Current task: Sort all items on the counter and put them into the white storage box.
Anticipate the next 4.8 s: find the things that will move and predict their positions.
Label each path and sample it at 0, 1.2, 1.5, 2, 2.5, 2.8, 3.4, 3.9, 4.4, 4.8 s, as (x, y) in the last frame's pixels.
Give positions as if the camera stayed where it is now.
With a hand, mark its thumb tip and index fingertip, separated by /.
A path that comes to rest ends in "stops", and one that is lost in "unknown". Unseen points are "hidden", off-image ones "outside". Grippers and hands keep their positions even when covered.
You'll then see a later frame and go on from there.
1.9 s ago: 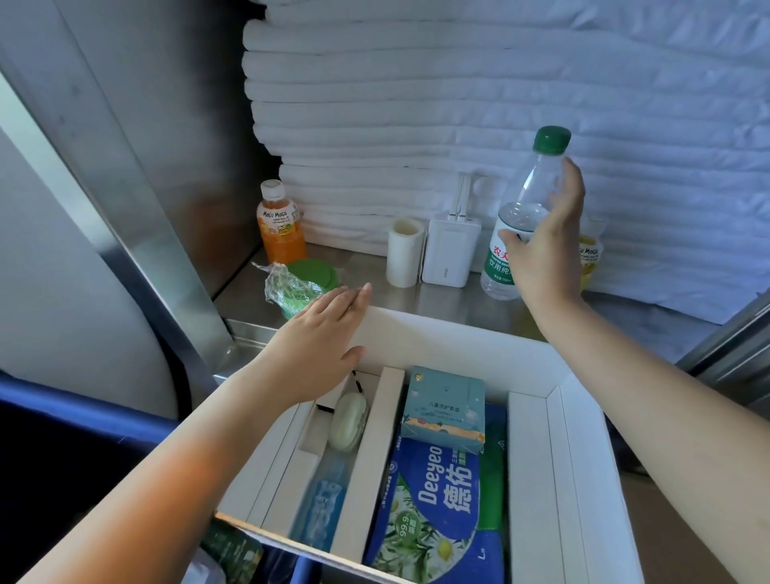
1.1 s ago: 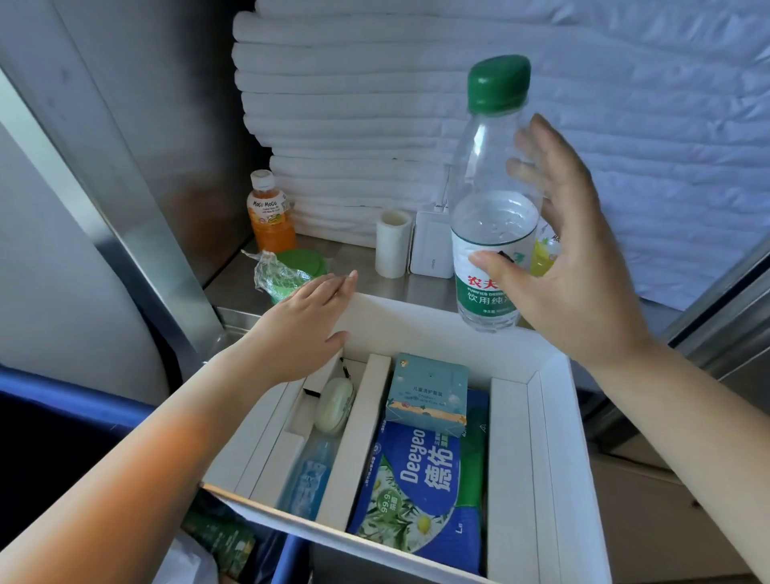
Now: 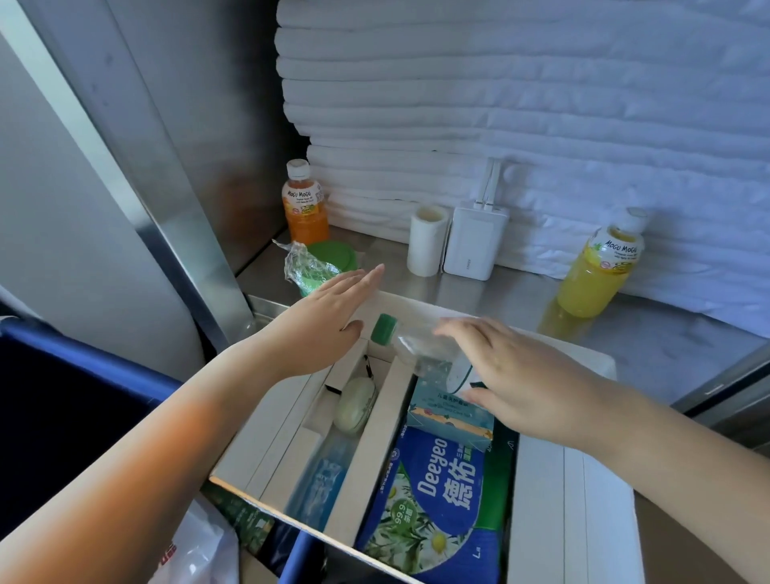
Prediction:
clear water bottle with green cap: (455, 366) (471, 380) stops
orange Mogu Mogu bottle: (304, 206) (304, 206) (304, 206) (316, 205) (314, 205) (327, 206) (340, 205) stops
left hand: (358, 317)/(381, 259) (381, 339)/(397, 307) (347, 255)/(359, 226) (319, 220)/(311, 174) (314, 213)/(306, 161) (317, 201)/(321, 158) (331, 200)/(331, 161) (426, 231)/(435, 194) (438, 236)/(442, 194) (435, 221)/(424, 188)
right hand: (453, 389)/(428, 327) (498, 394)/(470, 359) stops

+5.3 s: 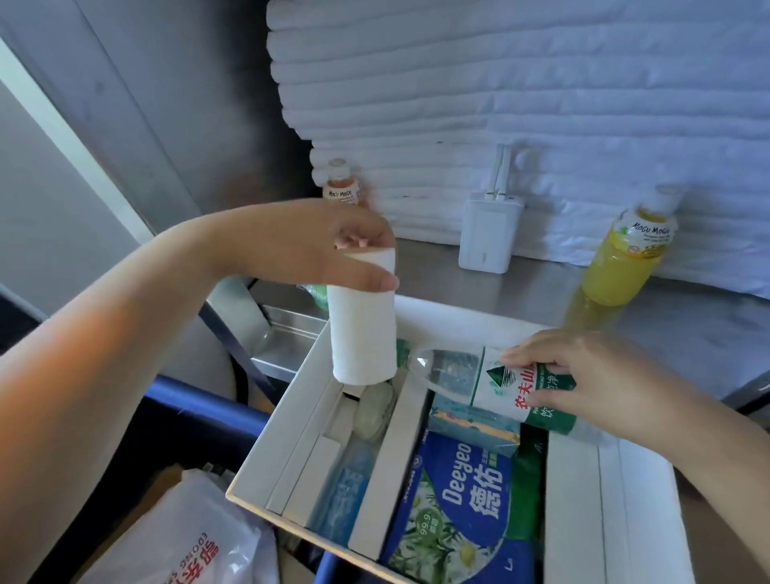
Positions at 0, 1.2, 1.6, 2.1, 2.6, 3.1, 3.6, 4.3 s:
white paper roll: (363, 317) (366, 374) (367, 371) (363, 374) (354, 382) stops
yellow Mogu Mogu bottle: (632, 248) (632, 248) (632, 248) (632, 248) (632, 248) (624, 249) (614, 255) (617, 247)
left hand: (401, 281)/(397, 270) (387, 413)/(386, 342) (366, 404)/(382, 349) (399, 374)/(413, 300) (404, 338)/(416, 274) stops
right hand: (521, 401)/(496, 361) (522, 399)/(492, 361) (523, 399)/(493, 364) (522, 396)/(492, 360) (526, 331)/(486, 313) (606, 248)/(677, 192) (619, 249)/(660, 185) (614, 249)/(660, 177)

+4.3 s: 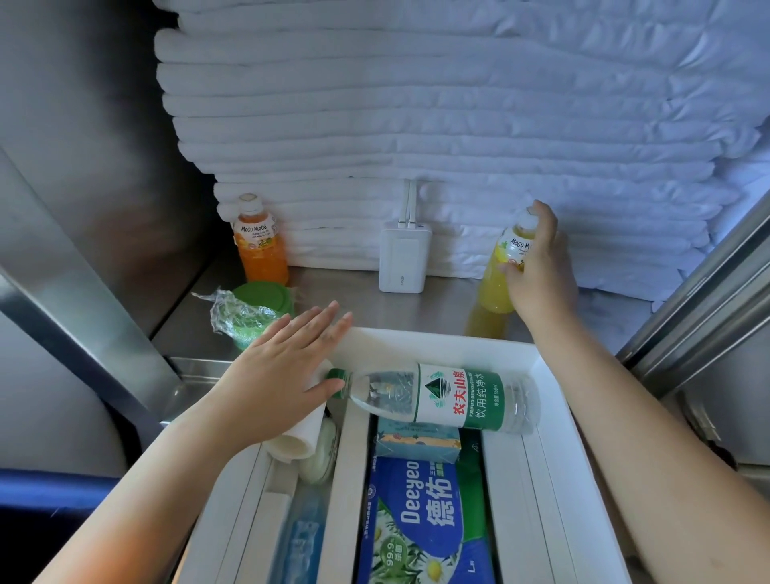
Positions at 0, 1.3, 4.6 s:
yellow Mogu Mogu bottle: (509, 263) (469, 372) (525, 510)
left hand: (349, 367)/(349, 301) (431, 358)/(432, 280) (545, 546)/(518, 583)
right hand: (507, 265)/(531, 206) (459, 392)/(446, 311) (527, 459)/(467, 459)

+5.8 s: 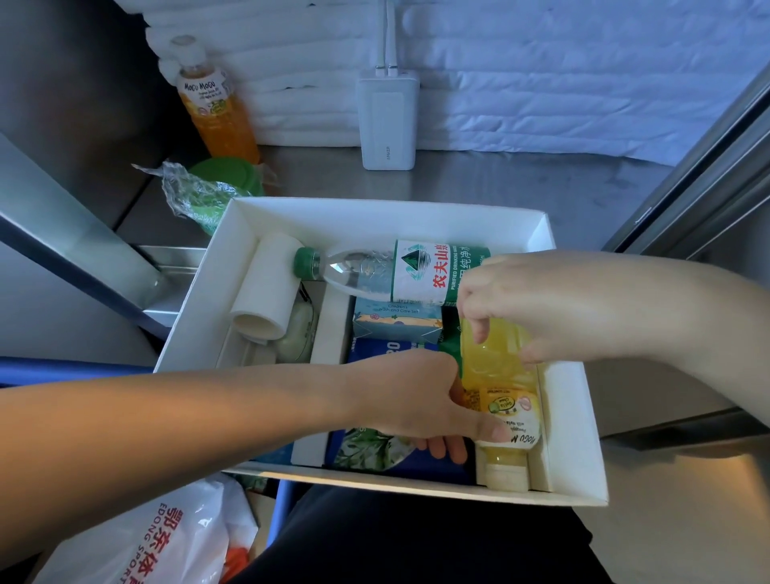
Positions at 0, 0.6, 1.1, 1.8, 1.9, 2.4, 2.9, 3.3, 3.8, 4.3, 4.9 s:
orange Mogu Mogu bottle: (214, 106) (214, 106) (214, 104) (239, 86) (244, 70) (321, 88) (377, 172) (391, 218) (401, 235) (392, 198) (405, 176)
left hand: (509, 420)/(465, 433) (309, 181)/(317, 164) (193, 89)/(180, 29) (212, 23)/outside outside outside (329, 114)/(351, 24) (326, 231)/(343, 182) (334, 267)/(353, 232) (362, 166)/(348, 122) (373, 117)/(397, 42)
right hand: (505, 362)/(475, 341) (424, 188)/(407, 162) (356, 160)/(349, 145) (357, 155)/(349, 141) (352, 150)/(349, 127) (348, 160)/(337, 92) (395, 246)/(359, 176) (414, 286)/(382, 201) (433, 283)/(385, 185) (422, 250)/(395, 169) (410, 252)/(402, 150)

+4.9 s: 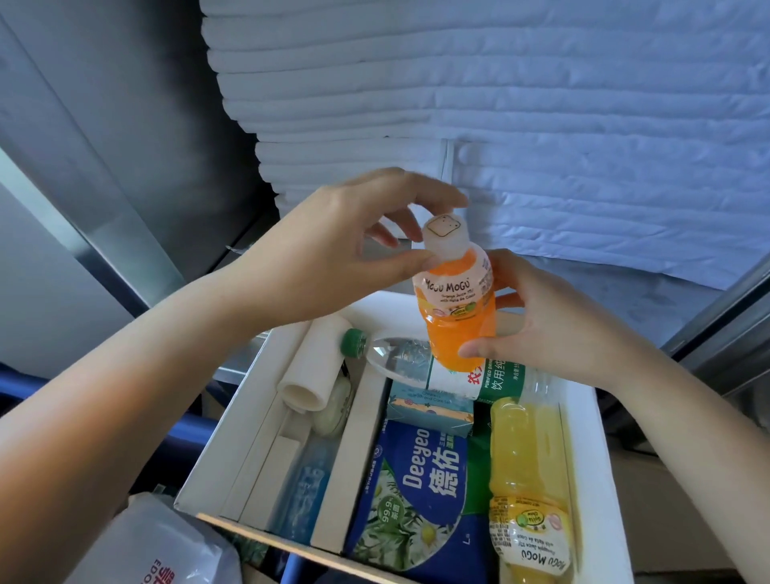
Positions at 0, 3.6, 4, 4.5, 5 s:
orange Mogu Mogu bottle: (455, 297) (454, 483) stops
left hand: (434, 251)/(459, 203) (477, 504)/(464, 512) (477, 503)/(439, 485) (466, 512)/(426, 464) (445, 482)/(429, 440)

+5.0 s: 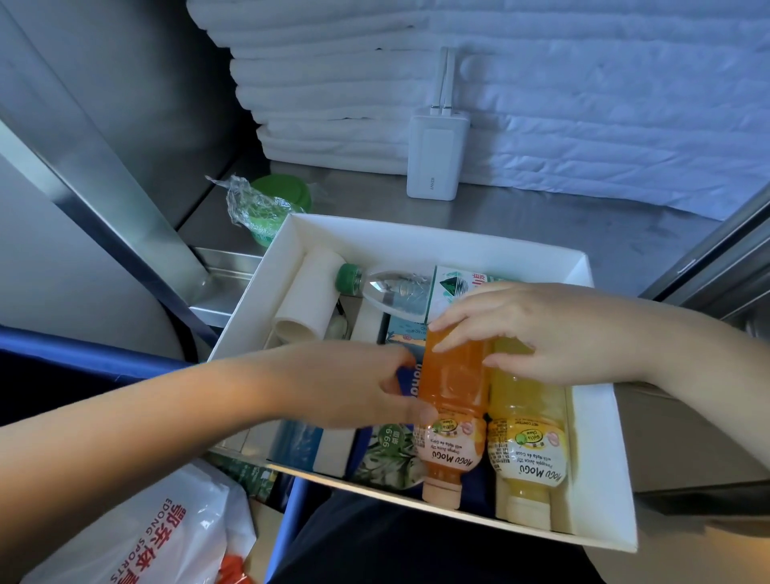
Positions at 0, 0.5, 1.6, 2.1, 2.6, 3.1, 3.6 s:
white power bank with cable loop: (437, 155) (437, 155) (428, 156) (429, 157) (429, 129) (429, 96) (406, 167)
left hand: (447, 407)/(429, 373) (366, 262)/(369, 205) (357, 279)/(360, 223) (384, 240)/(382, 192) (455, 191)/(393, 112) (461, 147)/(379, 58) (389, 232)/(396, 87)
right hand: (473, 349)/(429, 336) (455, 241)/(425, 225) (456, 119)/(431, 86) (440, 128)/(428, 121) (447, 71)/(428, 63) (452, 21)/(445, 1) (479, 127)/(477, 113)

